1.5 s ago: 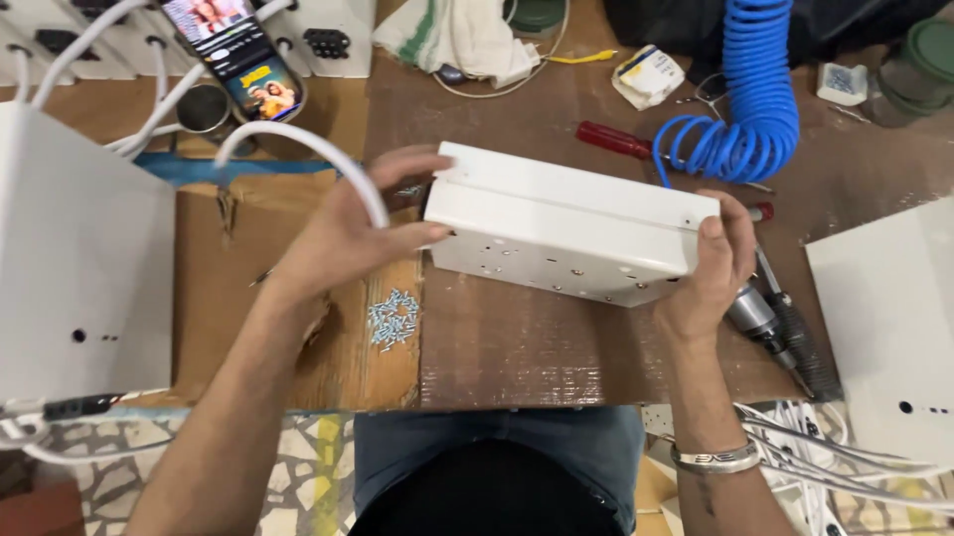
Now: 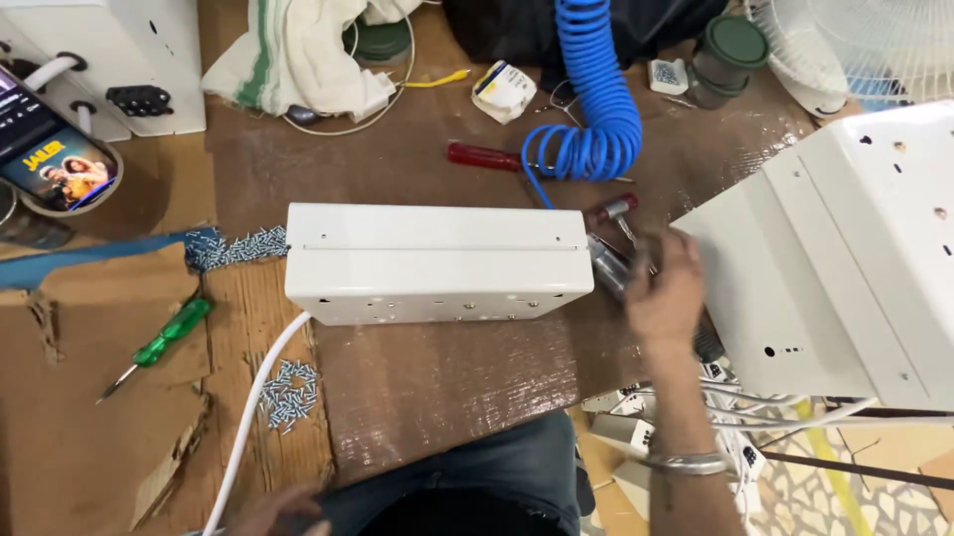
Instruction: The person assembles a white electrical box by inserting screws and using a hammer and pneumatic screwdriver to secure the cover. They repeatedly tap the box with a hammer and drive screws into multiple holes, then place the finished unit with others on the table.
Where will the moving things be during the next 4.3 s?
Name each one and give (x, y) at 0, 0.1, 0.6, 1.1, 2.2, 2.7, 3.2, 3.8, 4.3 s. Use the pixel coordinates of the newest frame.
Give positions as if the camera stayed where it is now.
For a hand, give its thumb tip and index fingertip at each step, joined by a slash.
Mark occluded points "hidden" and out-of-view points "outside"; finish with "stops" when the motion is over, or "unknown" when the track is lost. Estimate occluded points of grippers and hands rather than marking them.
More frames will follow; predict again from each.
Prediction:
white electrical box with cable: (438, 265) (438, 265) (438, 265) (438, 265) (464, 260) (470, 261) (474, 262) (474, 265) (469, 283)
hammer with red-tipped head: (644, 261) (648, 265) (728, 254) (318, 426) (243, 351) (267, 350) (256, 351) (650, 249) (691, 172)
right hand: (643, 249)/(644, 234) (664, 269)/(670, 257) (719, 286)/(735, 272) (416, 328)/(441, 217) (376, 315)/(414, 209) (378, 312)/(415, 209) (379, 314)/(415, 209) (613, 326)/(605, 334) (699, 204)/(711, 205)

